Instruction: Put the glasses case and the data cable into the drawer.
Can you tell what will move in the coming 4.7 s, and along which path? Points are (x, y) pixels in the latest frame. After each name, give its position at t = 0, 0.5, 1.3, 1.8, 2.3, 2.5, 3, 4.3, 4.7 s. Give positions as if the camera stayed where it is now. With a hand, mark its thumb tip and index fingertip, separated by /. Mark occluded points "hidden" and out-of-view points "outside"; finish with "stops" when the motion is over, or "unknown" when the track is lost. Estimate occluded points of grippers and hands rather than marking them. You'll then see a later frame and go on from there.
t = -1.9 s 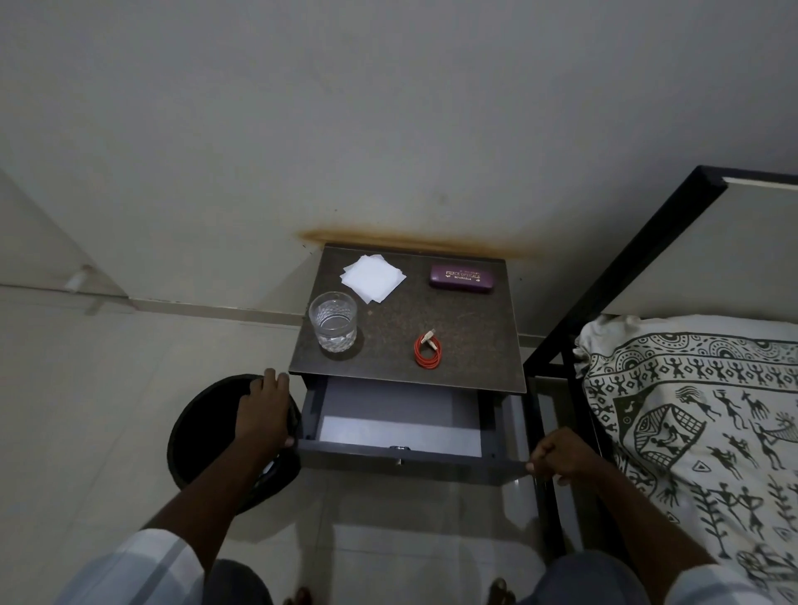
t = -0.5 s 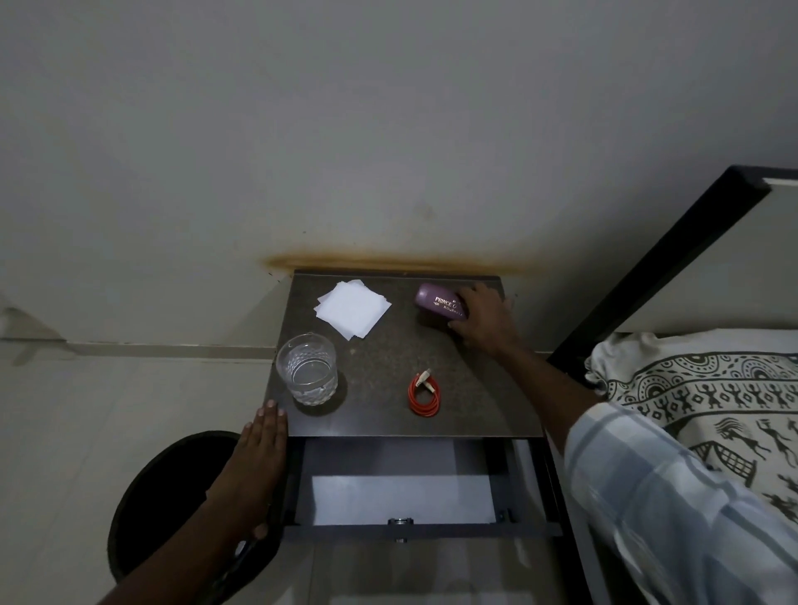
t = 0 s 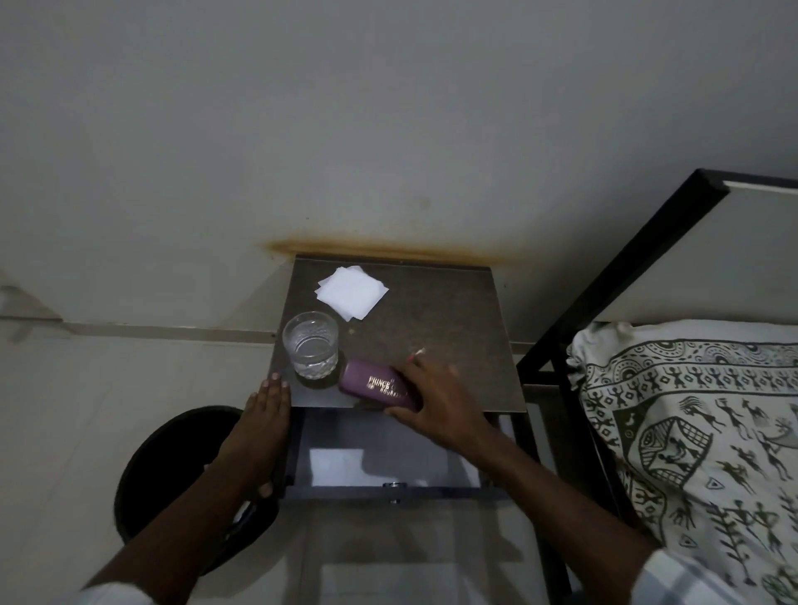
purple glasses case: (379, 385) (339, 456) (317, 477) (334, 476) stops
coiled red data cable: (419, 369) (419, 369) (419, 369) (419, 369) (416, 369) (415, 386) (423, 453) (433, 472) (433, 472)
left hand: (271, 465)/(280, 380) (259, 481)/(278, 382) (273, 429)/(279, 376) (284, 450)/(272, 390) (284, 451)/(269, 415) (278, 439)/(263, 400) (284, 453)/(269, 389) (304, 487)/(271, 389) (324, 462)/(268, 384)
right hand: (386, 417)/(391, 375) (356, 475)/(355, 442) (343, 477)/(329, 462) (408, 387)/(408, 384) (401, 384)/(423, 365) (404, 409)/(415, 373) (422, 479)/(414, 445) (468, 478)/(463, 477) (471, 501)/(458, 495)

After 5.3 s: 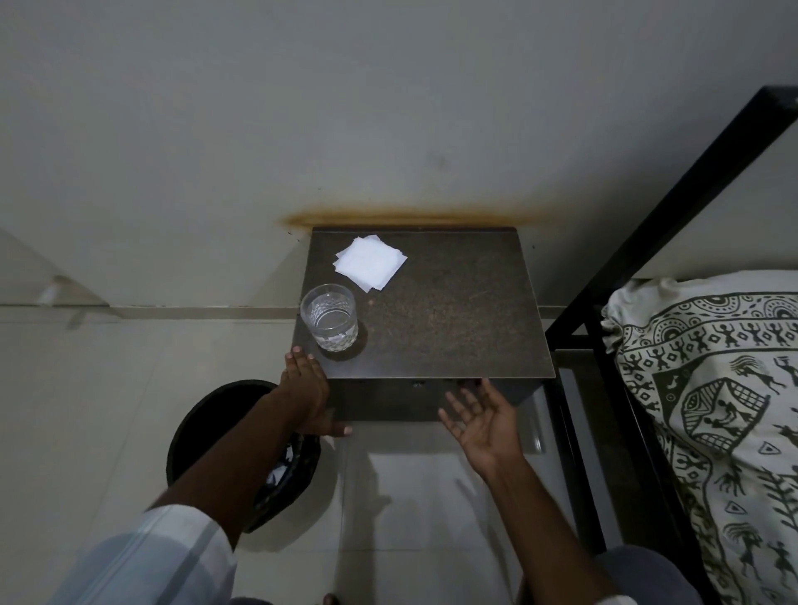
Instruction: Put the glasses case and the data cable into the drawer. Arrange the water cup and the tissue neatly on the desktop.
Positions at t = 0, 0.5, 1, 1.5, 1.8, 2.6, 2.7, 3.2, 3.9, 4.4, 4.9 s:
clear glass water cup: (330, 318) (330, 318) (332, 316) (434, 306) (487, 268) (502, 241) stops
stack of white tissues: (370, 263) (370, 263) (370, 263) (370, 263) (370, 263) (370, 263) (370, 263) (370, 263) (362, 264) (371, 260) (453, 307)
left hand: (356, 416)/(303, 354) (336, 391)/(303, 356) (314, 338)/(306, 314) (372, 334)/(364, 308) (374, 335)/(367, 305) (375, 335)/(367, 305) (375, 335)/(367, 306) (377, 322)/(365, 297) (367, 298)/(359, 273) (364, 294)/(356, 272) (410, 330)/(408, 305)
right hand: (479, 382)/(467, 380) (389, 381)/(396, 370) (309, 341)/(339, 294) (413, 324)/(443, 281) (464, 276)/(497, 249) (480, 240)/(518, 224) (481, 241)/(518, 222) (416, 301)/(431, 292) (364, 256)/(373, 246) (379, 262)/(390, 255) (467, 312)/(471, 308)

